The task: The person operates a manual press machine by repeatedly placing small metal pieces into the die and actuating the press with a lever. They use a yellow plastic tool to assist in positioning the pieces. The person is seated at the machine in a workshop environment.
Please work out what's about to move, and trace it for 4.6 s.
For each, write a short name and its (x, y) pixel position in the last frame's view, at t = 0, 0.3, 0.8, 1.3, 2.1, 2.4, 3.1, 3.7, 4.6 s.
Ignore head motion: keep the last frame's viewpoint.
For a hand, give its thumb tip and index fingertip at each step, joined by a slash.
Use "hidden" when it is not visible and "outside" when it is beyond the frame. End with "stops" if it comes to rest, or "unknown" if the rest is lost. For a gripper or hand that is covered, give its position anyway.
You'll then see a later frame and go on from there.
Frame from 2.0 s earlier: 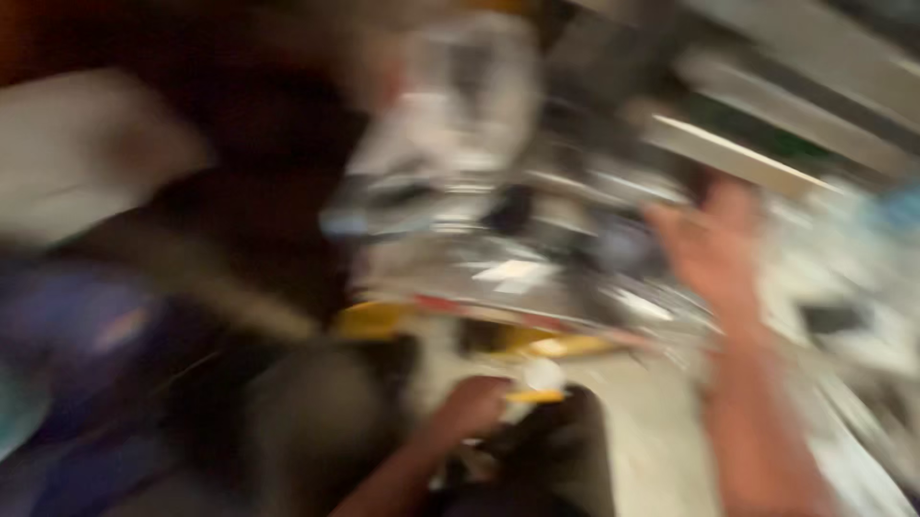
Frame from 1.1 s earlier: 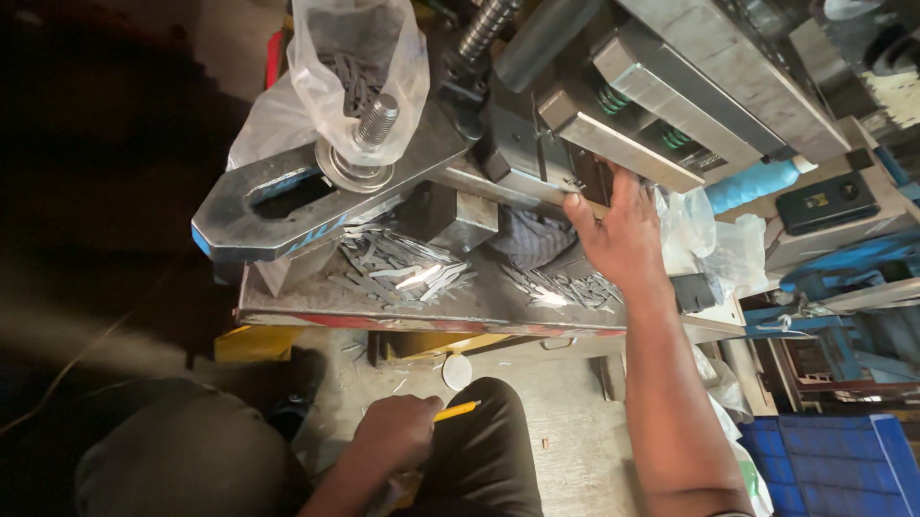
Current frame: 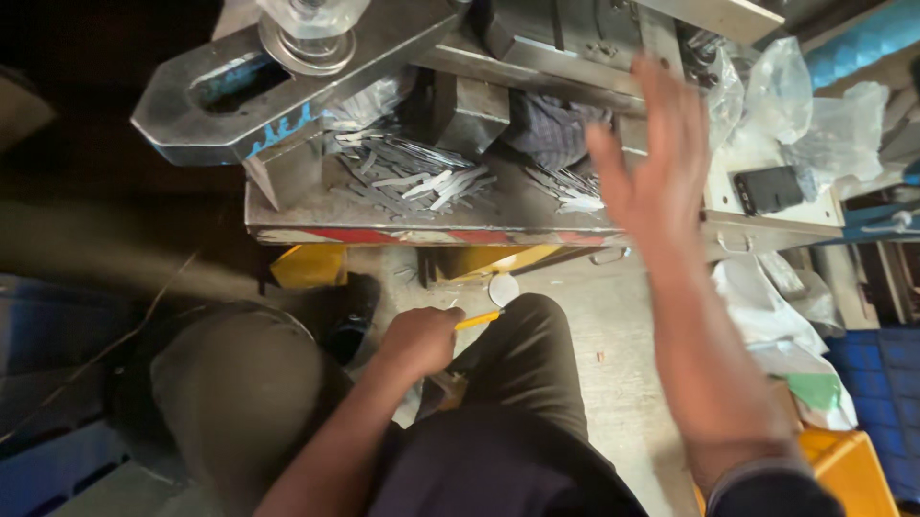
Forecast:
small flat metal strip: hidden hidden hidden hidden hidden hidden (545, 228) (627, 102) (558, 10)
right hand: (587, 126)/(636, 75) (519, 226)/(546, 188) (518, 229)/(547, 191) (499, 241)/(529, 191) (531, 255)/(554, 220) (557, 247)/(585, 211) (543, 235)/(556, 233) (626, 141)/(640, 109) (574, 33)/outside

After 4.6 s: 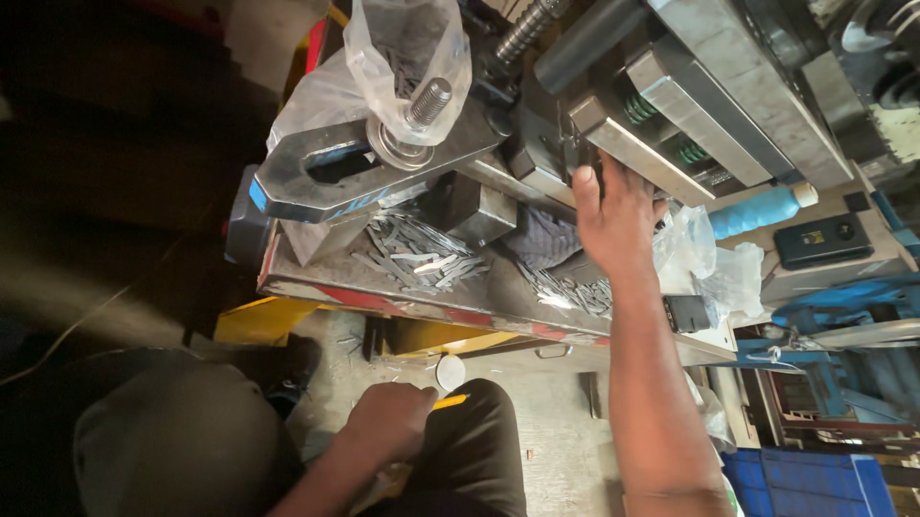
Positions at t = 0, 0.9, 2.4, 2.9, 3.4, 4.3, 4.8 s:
yellow plastic tool: (446, 402) (456, 403) (432, 418) (433, 456) (429, 458) (566, 261) (609, 202)
left hand: (416, 424)/(422, 407) (426, 419)/(430, 413) (411, 426)/(428, 408) (418, 468)/(422, 458) (415, 467)/(418, 458) (527, 289)/(532, 278) (592, 209)/(597, 201)
right hand: (582, 175)/(602, 142) (566, 199)/(616, 151) (567, 315)/(583, 296) (548, 339)/(546, 339) (547, 340)/(546, 343) (560, 344)/(563, 344) (573, 349)/(574, 343)

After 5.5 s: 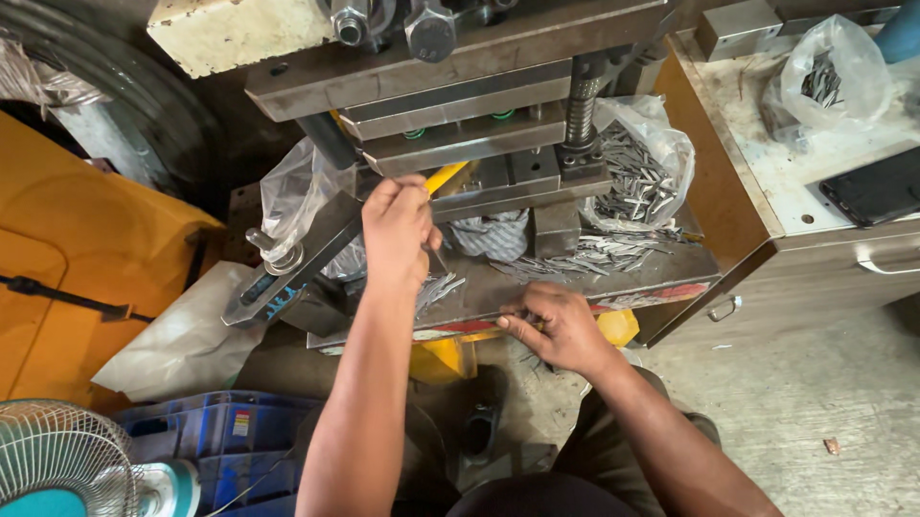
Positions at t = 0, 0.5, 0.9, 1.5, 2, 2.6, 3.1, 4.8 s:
yellow plastic tool: (441, 178) (463, 177) (458, 313) (470, 382) (467, 383) (470, 378) stops
left hand: (422, 190)/(423, 184) (442, 192)/(444, 183) (414, 346)/(415, 340) (445, 394)/(450, 388) (443, 396)/(449, 390) (445, 393)/(451, 388) (446, 393)/(452, 385) (465, 375)/(470, 362)
right hand: (502, 323)/(517, 316) (503, 324)/(515, 316) (540, 280)/(554, 242) (458, 219)/(470, 143) (449, 239)/(475, 158) (514, 211)/(528, 161) (662, 188)/(669, 181) unknown

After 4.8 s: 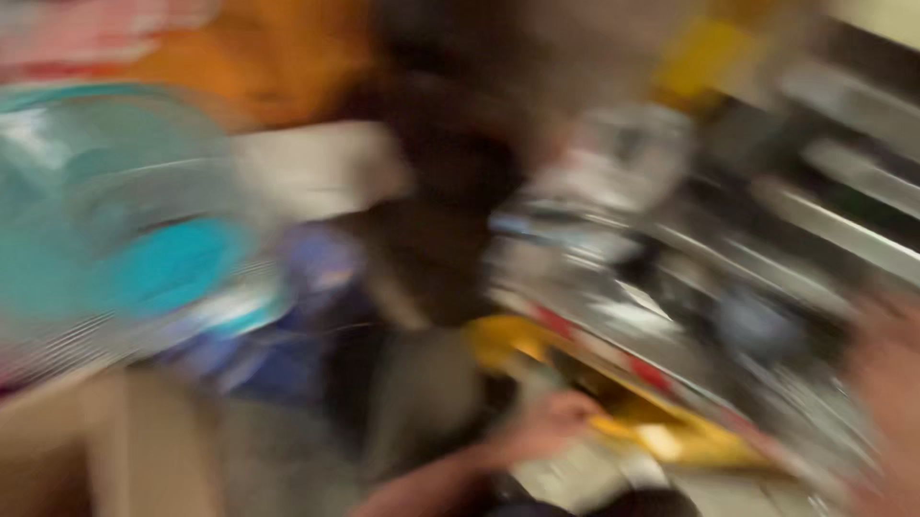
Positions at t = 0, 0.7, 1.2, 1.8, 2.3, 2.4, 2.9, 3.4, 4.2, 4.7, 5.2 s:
yellow plastic tool: (609, 427) (615, 446) (612, 442) (610, 437) (608, 436) (607, 437) (594, 434) (605, 443) (620, 434) (615, 436) (609, 443)
small flat metal strip: hidden hidden hidden hidden hidden hidden hidden (762, 424) hidden hidden (837, 309)
left hand: (605, 422)/(614, 412) (584, 449)/(590, 446) (579, 445)/(585, 444) (577, 443)/(584, 445) (575, 441)/(581, 441) (573, 440)/(580, 441) (561, 438)/(567, 437) (571, 446)/(577, 443) (596, 442)/(600, 436) (593, 438)/(600, 433) (582, 446)/(587, 443)

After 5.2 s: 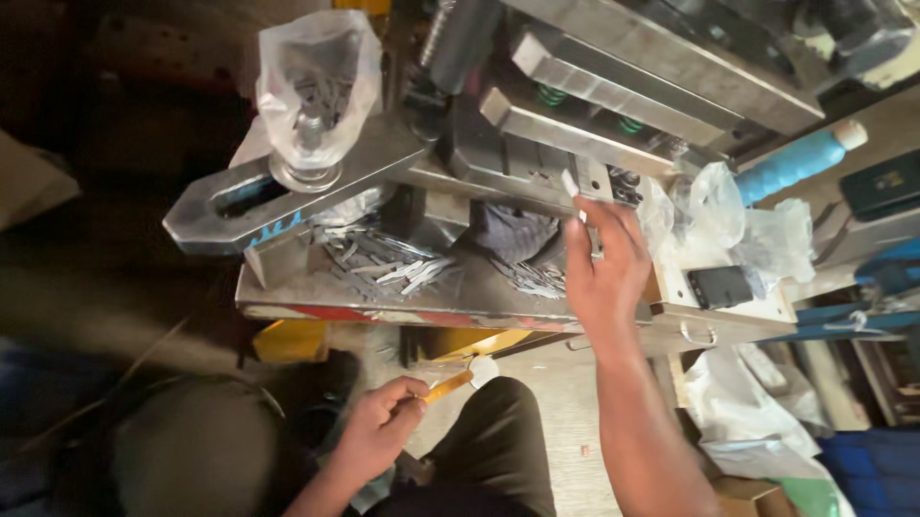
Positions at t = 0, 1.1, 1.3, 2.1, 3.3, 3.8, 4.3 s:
small flat metal strip: (576, 198) (517, 143) (518, 144) (527, 140) hidden hidden hidden
left hand: (425, 404)/(429, 398) (416, 409)/(424, 404) (416, 407)/(423, 402) (416, 408)/(423, 404) (444, 373)/(448, 367) unknown
right hand: (569, 226)/(578, 205) (525, 168)/(563, 131) (527, 165)/(565, 131) (537, 164)/(573, 125) unknown

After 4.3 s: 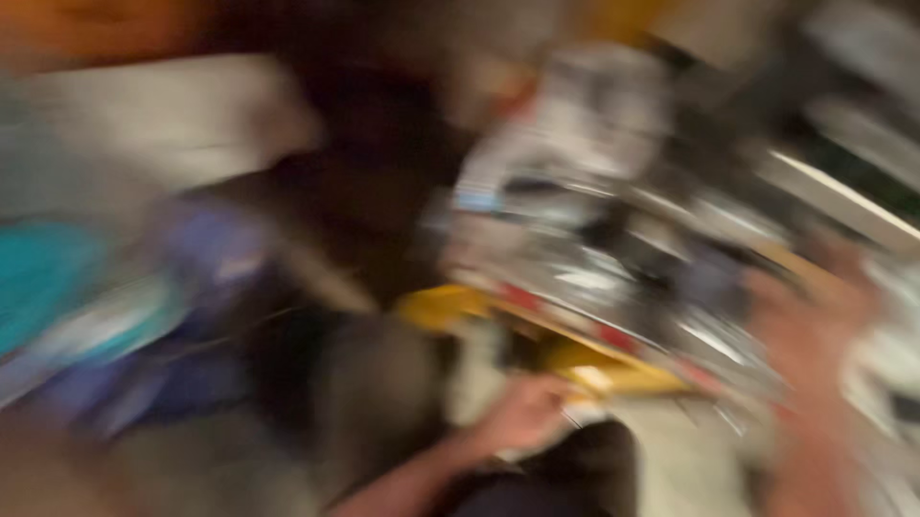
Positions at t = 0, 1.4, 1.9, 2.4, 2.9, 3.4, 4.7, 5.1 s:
yellow plastic tool: (582, 398) (582, 393) (579, 390) (592, 368) (747, 201) (744, 196) (756, 214) (758, 224)
left hand: (567, 400)/(579, 395) (562, 402)/(566, 399) (558, 400)/(563, 397) (554, 386)/(560, 381) (715, 205)/(724, 204) (720, 193)/(730, 188) (724, 217)/(731, 212) (731, 236)/(735, 229)

